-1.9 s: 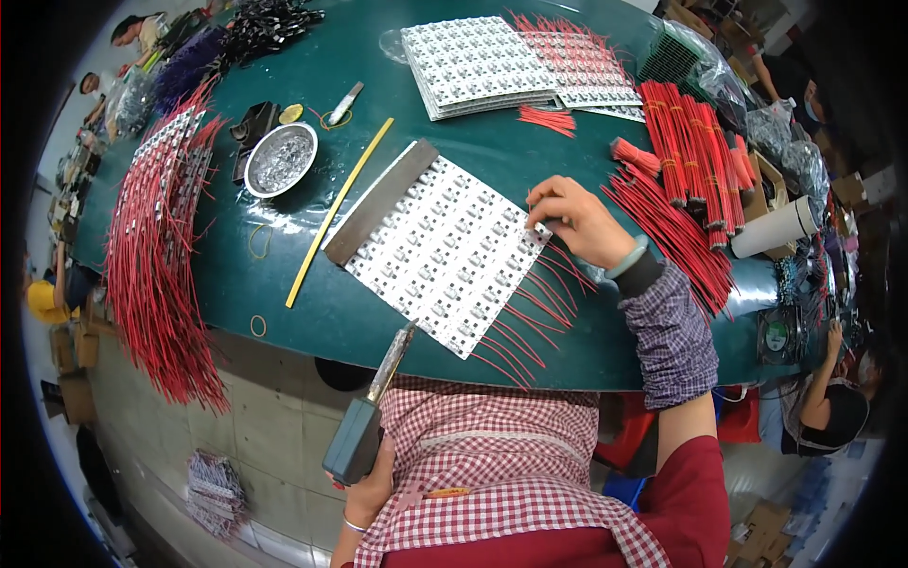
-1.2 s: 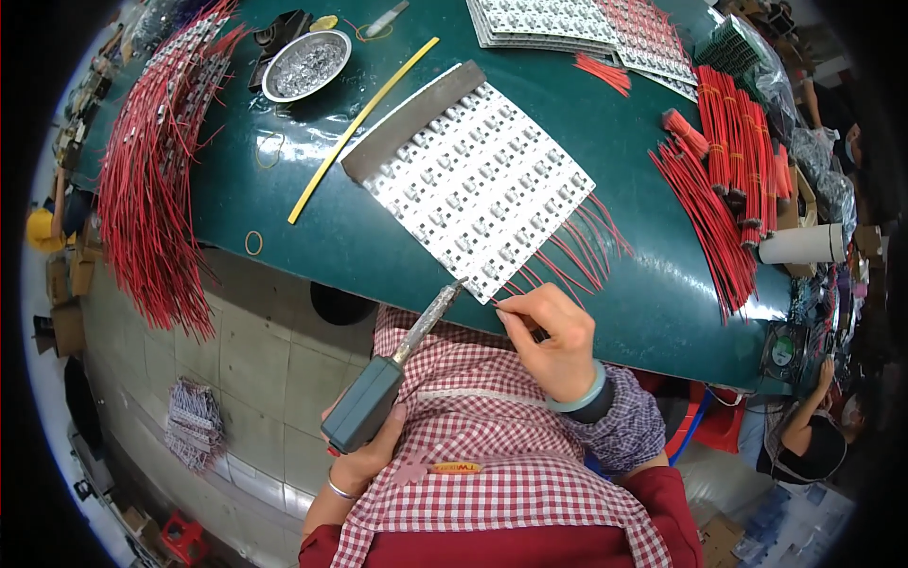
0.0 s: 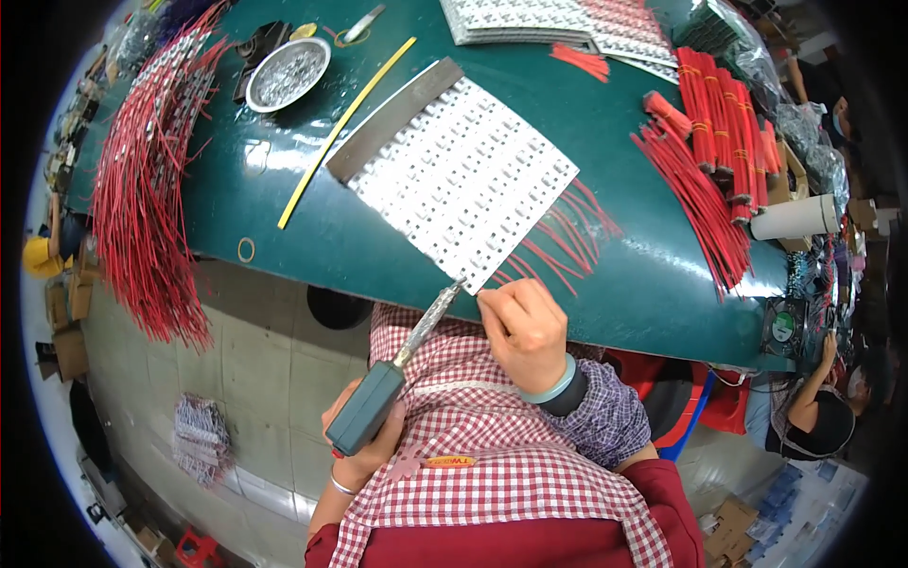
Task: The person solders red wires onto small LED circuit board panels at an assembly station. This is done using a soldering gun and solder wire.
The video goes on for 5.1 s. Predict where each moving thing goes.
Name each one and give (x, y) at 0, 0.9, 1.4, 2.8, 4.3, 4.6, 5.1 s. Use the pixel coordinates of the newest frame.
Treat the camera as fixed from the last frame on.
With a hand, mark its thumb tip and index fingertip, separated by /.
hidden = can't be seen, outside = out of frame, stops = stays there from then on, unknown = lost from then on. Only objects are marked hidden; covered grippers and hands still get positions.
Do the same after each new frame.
dark teal soldering gun: (369, 403) (302, 265) (152, 273) (394, 223) (446, 235) stops
small bunch of short red wires: (580, 62) (557, 57) (554, 59) (559, 156) hidden (554, 153) (549, 154)
left hand: (396, 413)/(387, 398) (340, 273)/(312, 242) (198, 267)/(163, 245) (438, 257)/(415, 219) (469, 255)/(460, 238) stops
right hand: (487, 301)/(489, 297) (565, 77)/(571, 70) (574, 82)/(564, 67) (567, 181)/(559, 168) unknown

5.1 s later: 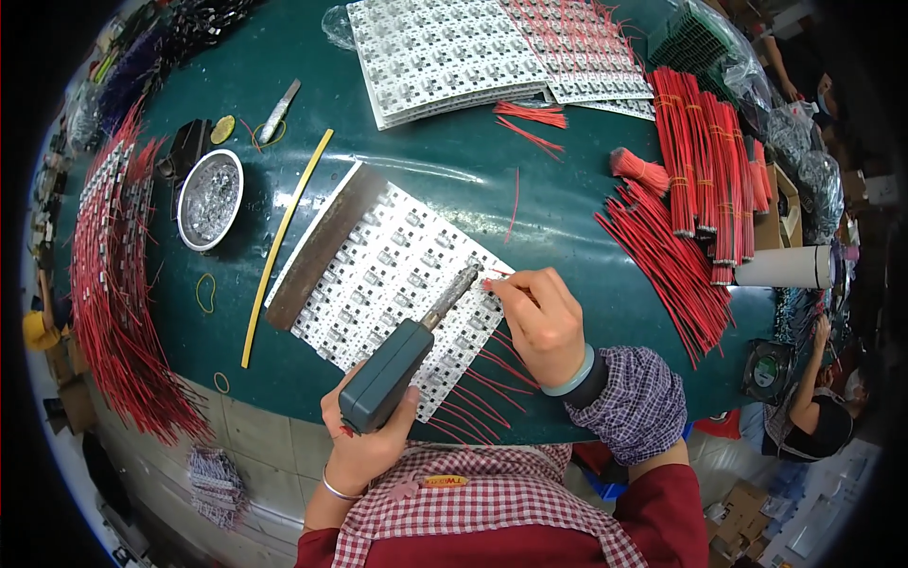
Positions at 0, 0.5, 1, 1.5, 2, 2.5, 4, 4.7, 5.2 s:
dark teal soldering gun: (390, 372) (394, 371) (392, 372) (394, 373) (391, 373) (397, 370) (379, 386) (387, 386) (369, 392)
left hand: (414, 390)/(400, 371) (412, 390)/(404, 379) (413, 389)/(404, 376) (412, 389)/(404, 377) (410, 390)/(404, 376) (414, 388)/(405, 377) (403, 401)/(392, 381) (405, 403)/(396, 393) (395, 410)/(383, 388)

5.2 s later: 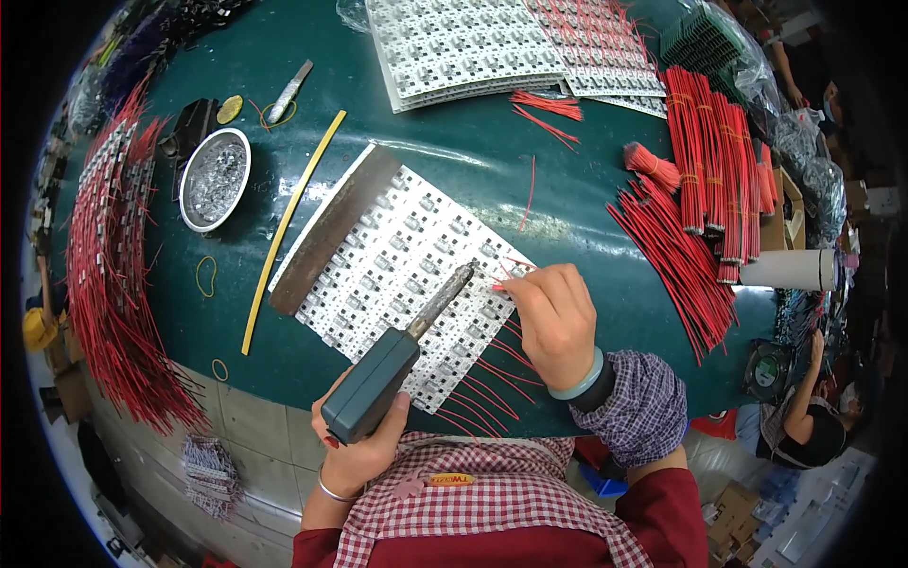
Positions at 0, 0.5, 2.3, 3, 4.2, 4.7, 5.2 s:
dark teal soldering gun: (375, 381) (379, 381) (376, 395) (362, 403) (371, 402) (379, 402) (373, 408)
small bunch of short red wires: (499, 285) (486, 293) (480, 301) (483, 301) (474, 309) stops
left hand: (402, 400)/(389, 377) (403, 398)/(392, 380) (401, 410)/(389, 397) (389, 413)/(378, 397) (392, 417)/(383, 402) (397, 417)/(388, 405) (392, 419)/(383, 412)
right hand: (518, 299)/(513, 281) (506, 306)/(498, 293) (505, 309)/(495, 298) (504, 313)/(496, 299) (489, 320)/(486, 311) stops

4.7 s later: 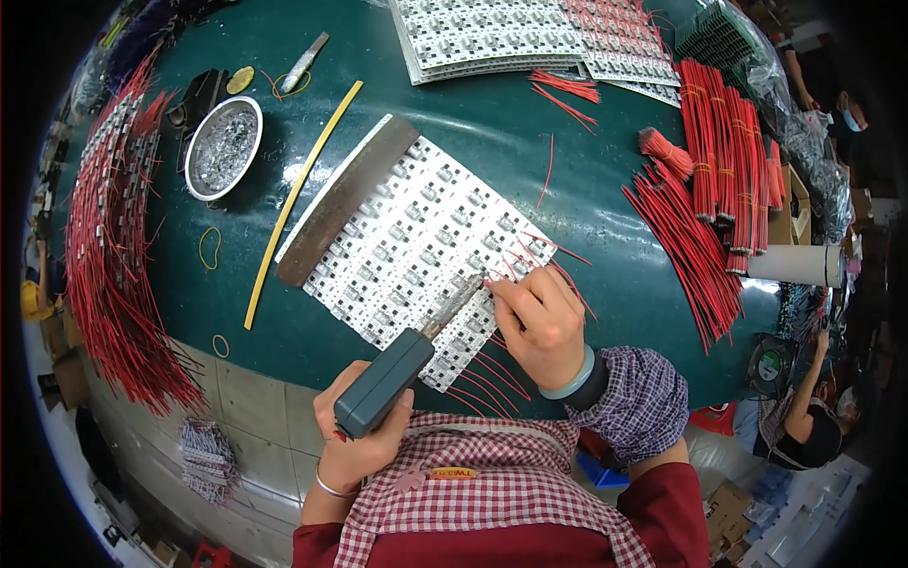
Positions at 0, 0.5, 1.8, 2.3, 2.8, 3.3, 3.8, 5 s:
dark teal soldering gun: (387, 379) (381, 386) (376, 383) (396, 378) (179, 400) (225, 372) (380, 394) (383, 391)
left hand: (406, 396)/(397, 383) (400, 398)/(391, 390) (400, 398)/(390, 382) (410, 392)/(402, 382) (222, 386)/(190, 368) (279, 375)/(237, 342) (402, 408)/(394, 395) (403, 406)/(395, 398)

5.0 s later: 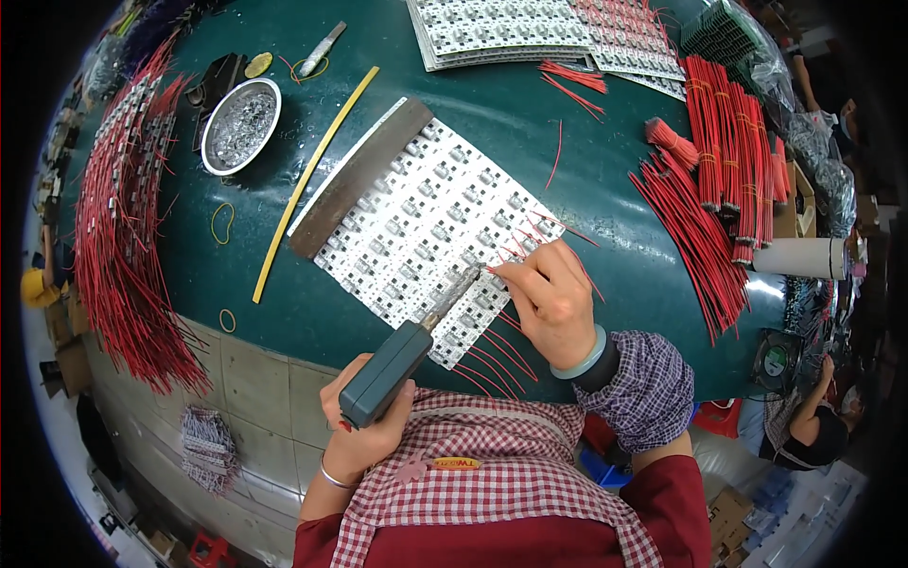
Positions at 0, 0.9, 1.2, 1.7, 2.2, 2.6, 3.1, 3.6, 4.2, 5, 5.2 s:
dark teal soldering gun: (389, 369) (370, 375) (377, 377) (388, 378) (374, 382) (377, 383) (379, 388) (379, 387) (362, 389) (356, 385) (356, 383)
small bunch of short red wires: hidden (501, 269) (492, 281) (491, 282) (491, 283) (490, 283) (482, 286) (482, 287) hidden hidden hidden
single short red wire: (558, 155) (558, 155) (558, 155) (558, 155) (558, 155) (558, 155) (558, 155) (558, 155) (558, 155) (559, 197) (578, 198)
left hand: (408, 385)/(400, 376) (399, 388)/(390, 373) (400, 394)/(392, 376) (404, 391)/(398, 381) (394, 399)/(388, 382) (395, 397)/(391, 380) (394, 405)/(390, 390) (395, 404)/(391, 395) (388, 402)/(380, 387) (385, 396)/(374, 380) (386, 393)/(374, 376)

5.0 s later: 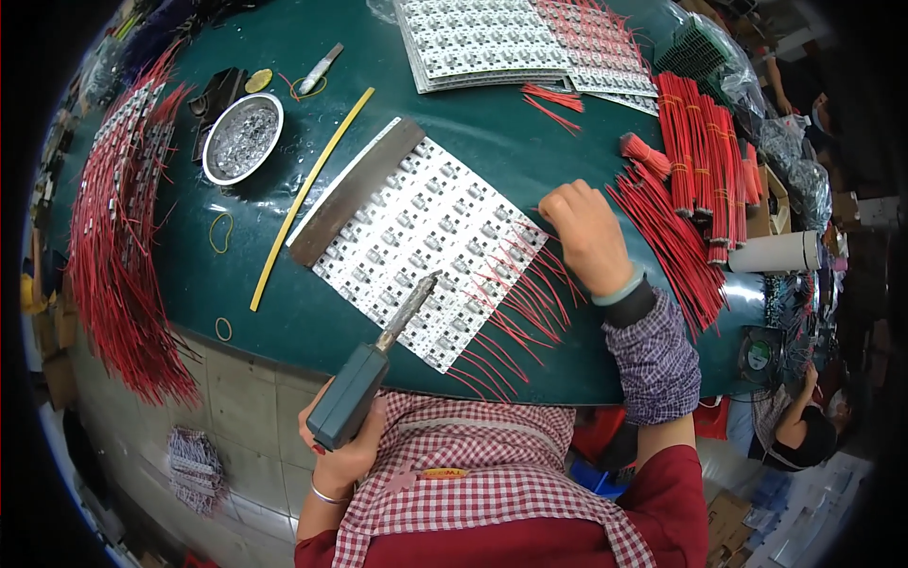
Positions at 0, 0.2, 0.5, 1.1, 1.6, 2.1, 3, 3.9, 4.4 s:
dark teal soldering gun: (350, 392) (350, 390) (348, 386) (332, 381) (166, 299) (173, 223) (186, 226) hidden hidden
single short red wire: (541, 209) (559, 210) (563, 206) hidden hidden hidden hidden hidden hidden
black smartphone: hidden hidden hidden hidden hidden hidden (777, 203) (756, 200) (866, 189)
left hand: (379, 402)/(368, 387) (380, 399)/(368, 382) (379, 396)/(367, 386) (366, 391)/(351, 381) (197, 297)/(195, 280) (183, 212)/(184, 220) (196, 221)/(178, 206) (235, 140)/(226, 121) (515, 12)/outside
right hand: (552, 222)/(547, 214) (575, 218)/(566, 210) (579, 193)/(596, 196) (539, 113)/(549, 107) (558, 128)/(559, 118) (576, 194)/(578, 191) (793, 277)/(795, 275) (762, 204)/(762, 200) (869, 212)/(870, 196)

